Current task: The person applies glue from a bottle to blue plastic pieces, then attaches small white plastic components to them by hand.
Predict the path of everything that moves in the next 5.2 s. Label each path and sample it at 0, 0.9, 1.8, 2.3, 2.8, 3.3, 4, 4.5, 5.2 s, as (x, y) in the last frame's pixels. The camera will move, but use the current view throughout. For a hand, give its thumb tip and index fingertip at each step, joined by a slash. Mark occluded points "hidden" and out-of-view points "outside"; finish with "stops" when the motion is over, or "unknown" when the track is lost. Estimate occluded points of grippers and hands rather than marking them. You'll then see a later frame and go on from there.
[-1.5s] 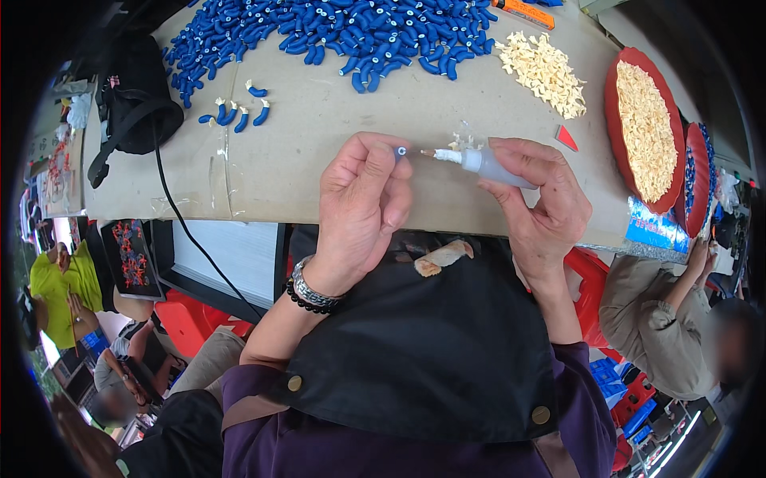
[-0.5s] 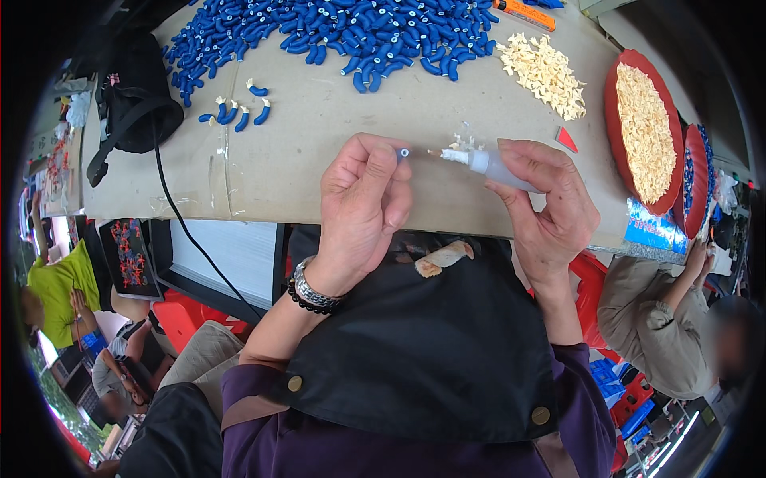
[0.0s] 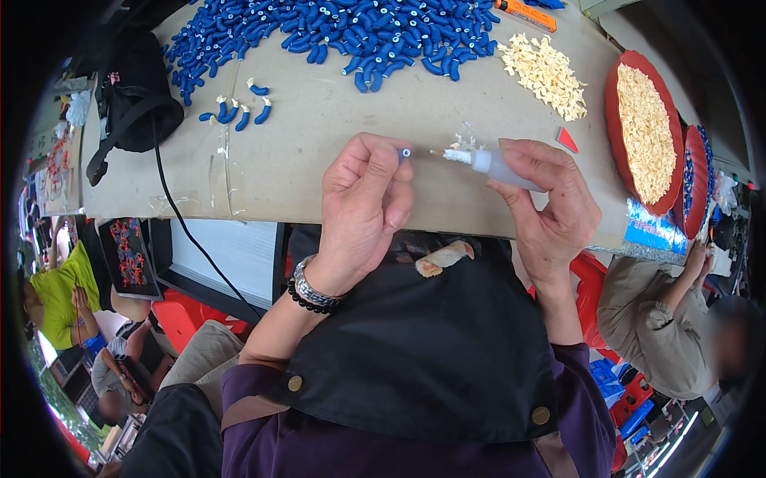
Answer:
small glue bottle with needle tip: (499, 166) (543, 88) (528, 130) (536, 141) (508, 146) (494, 147) (491, 148) (489, 152) (502, 157)
curved blue plastic piece: (403, 154) (409, 159) (412, 159) (415, 157) (418, 158) (420, 161) (422, 166) (418, 166) (437, 162)
small cream plastic component: hidden hidden hidden hidden (448, 155) (435, 162) (433, 166) (428, 168) (448, 161)
left hand: (381, 143)/(406, 151) (389, 147)/(415, 154) (392, 148)/(418, 153) (395, 147)/(419, 156) (397, 151)/(420, 154) (403, 154)/(420, 159) (409, 162)/(422, 163) (405, 160)/(415, 160) (423, 162)/(434, 163)
right hand: (496, 177)/(513, 159) (542, 89)/(535, 78) (528, 128)/(521, 119) (526, 135)/(527, 127) (449, 156)/(459, 145) (440, 161)/(446, 150) (438, 165)/(442, 155) (433, 168)/(439, 157) (452, 159)/(461, 154)

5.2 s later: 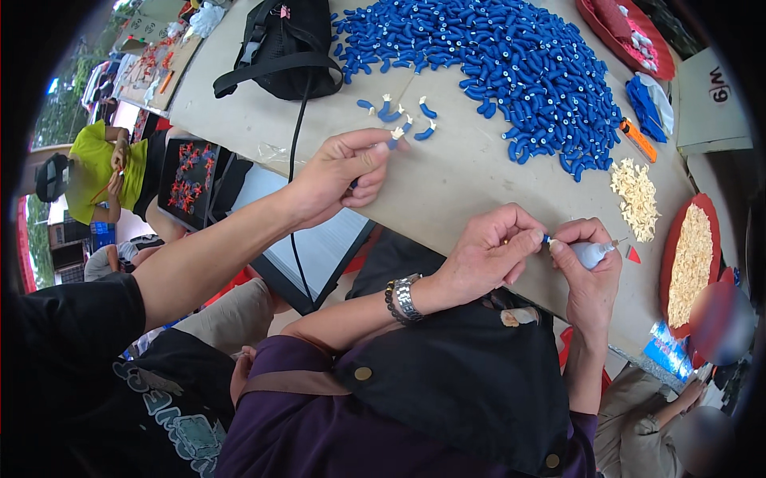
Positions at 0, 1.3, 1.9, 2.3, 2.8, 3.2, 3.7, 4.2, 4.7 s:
small glue bottle with needle tip: (590, 253) (594, 252) (589, 241) (586, 239) (584, 234) (586, 236) (591, 239) (585, 239) (582, 233)
right hand: (555, 241)/(563, 240) (559, 244)/(562, 238) (553, 239)/(559, 233) (549, 237)/(564, 224) (547, 237)/(567, 223) (546, 235)/(571, 217) (551, 238)/(580, 220) (550, 238)/(576, 223) (545, 234)/(572, 219)

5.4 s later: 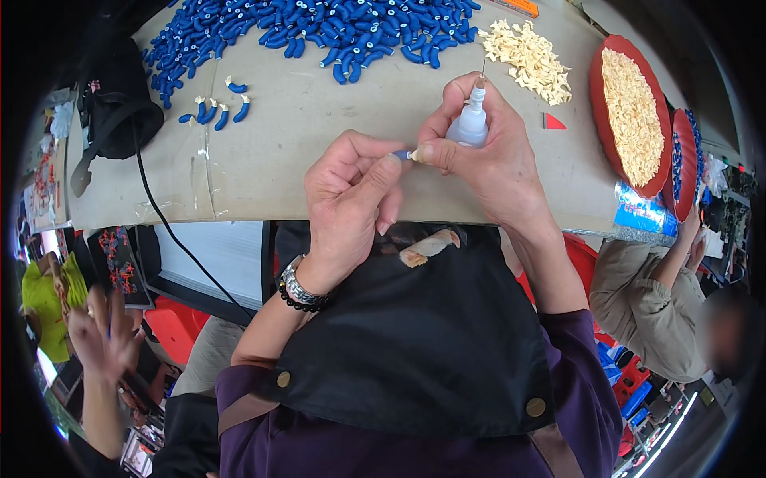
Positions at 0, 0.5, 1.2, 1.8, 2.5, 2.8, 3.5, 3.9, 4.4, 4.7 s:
small glue bottle with needle tip: (470, 124) (465, 125) (498, 120) (464, 130) (456, 137) (463, 127) (466, 131) (461, 137) stops
small cream plastic component: (414, 154) (412, 156) (434, 140) (412, 160) (413, 159) (408, 152) (410, 147) (408, 151) (410, 155) (411, 157)
right hand: (418, 146)/(446, 110) (419, 147)/(440, 117) (441, 139)/(469, 102) (420, 148)/(446, 115) (424, 147)/(441, 121) (419, 140)/(429, 113) (414, 145)/(420, 148) (413, 148)/(422, 155) (418, 155)/(429, 153) (422, 155)/(430, 151)

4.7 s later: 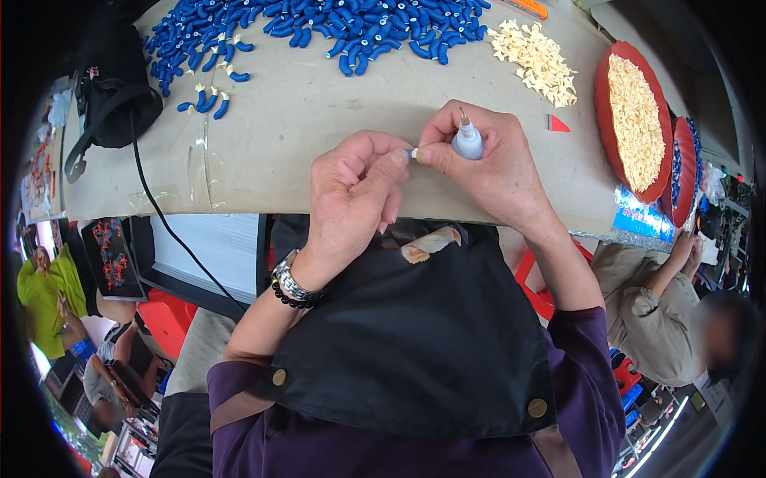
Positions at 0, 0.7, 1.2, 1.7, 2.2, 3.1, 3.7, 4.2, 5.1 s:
small glue bottle with needle tip: (467, 140) (464, 147) (474, 135) (471, 147) (465, 147) (465, 134) (548, 110) (468, 140) (473, 146)
curved blue plastic piece: (408, 154) (414, 161) (410, 152) (411, 157) (408, 154) (404, 147) (364, 136) (253, 116) hidden
small cream plastic component: (415, 153) (419, 159) (419, 152) (423, 156) (417, 154) (411, 146) (377, 135) (269, 107) (266, 107)
left hand: (399, 154)/(409, 155) (404, 158)/(413, 165) (404, 154)/(411, 154) (406, 156)/(413, 156) (404, 154)/(409, 155) (396, 149)/(404, 146) (356, 140)/(365, 132) (247, 132)/(251, 109) (283, 87)/(227, 50)
right hand: (427, 151)/(436, 148) (431, 154)/(438, 150) (432, 146)/(437, 143) (432, 152)/(440, 148) (429, 146)/(435, 142) (422, 144)/(430, 139) (492, 110)/(494, 102) (459, 133)/(447, 119) (452, 137)/(455, 132)

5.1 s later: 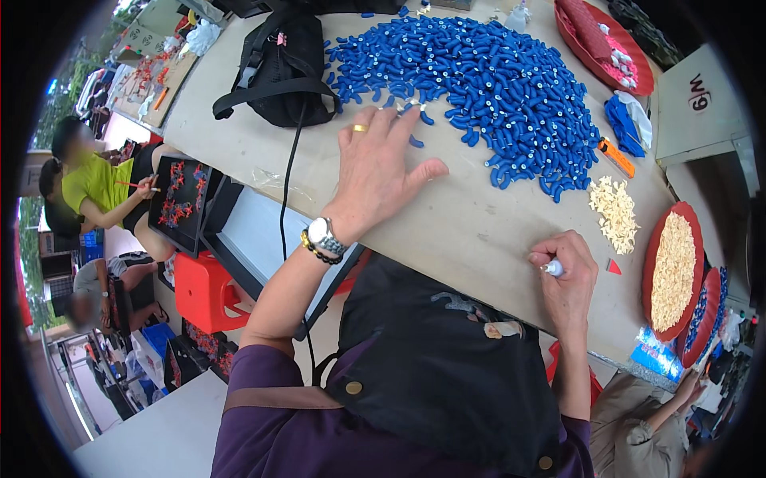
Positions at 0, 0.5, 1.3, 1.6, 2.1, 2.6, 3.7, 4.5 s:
small glue bottle with needle tip: (553, 268) (554, 266) (554, 267) (555, 267) (550, 267) (559, 260) (585, 258) (582, 266)
heap of blue plastic pieces: (485, 86) (485, 86) (479, 80) (482, 79) (484, 83) (504, 84) (494, 104) (494, 104)
left hand: (445, 169)/(410, 111) (446, 162)/(418, 101) (419, 117)/(380, 74) (402, 70)/(346, 51) (410, 45)/(364, 35) (462, 36)/(417, 25) (363, 84)/(368, 75) (387, 61)/(381, 66)
right hand: (541, 256)/(545, 254) (541, 255)/(546, 255) (542, 256)/(545, 254) (542, 255)/(547, 251) (541, 261)/(541, 257) (541, 252)/(546, 251) (557, 243)/(562, 242) (560, 250)/(563, 235)

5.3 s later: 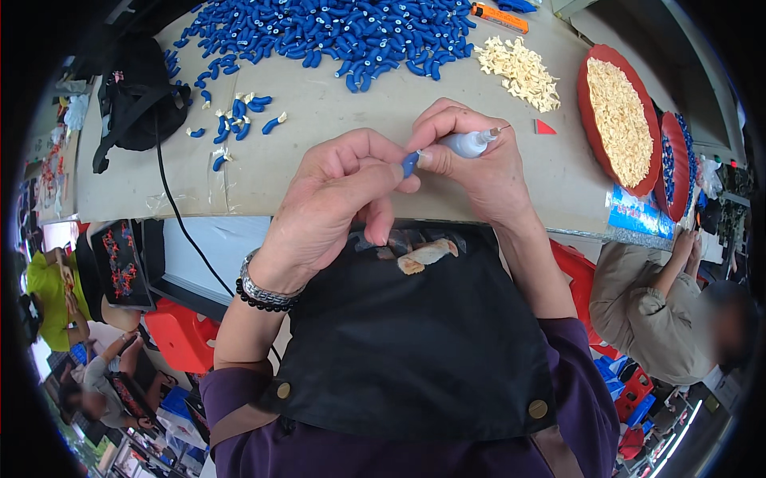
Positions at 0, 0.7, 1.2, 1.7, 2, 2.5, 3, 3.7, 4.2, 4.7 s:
small glue bottle with needle tip: (467, 143) (464, 154) (463, 154) (464, 151) (466, 149) (465, 159) (462, 164) (495, 146) (535, 131) (521, 132)
curved blue plastic piece: (409, 164) (406, 164) (405, 165) (405, 163) (406, 159) (402, 154) (401, 159) (396, 134) (101, 185) (107, 175)
left hand: (398, 168)/(405, 168) (396, 166)/(398, 165) (395, 168)/(397, 166) (395, 173)/(400, 165) (395, 169)/(405, 161) (399, 167)/(397, 157) (396, 170)/(398, 161) (373, 144)/(383, 139) (100, 190)/(104, 184) (104, 181)/(105, 180)
right hand: (413, 156)/(411, 145) (413, 161)/(411, 148) (411, 162)/(411, 149) (414, 160)/(412, 147) (415, 156)/(413, 143) (421, 151)/(419, 141) (423, 155)/(418, 147) (447, 138)/(441, 123) (494, 122)/(492, 114) (482, 120)/(482, 114)

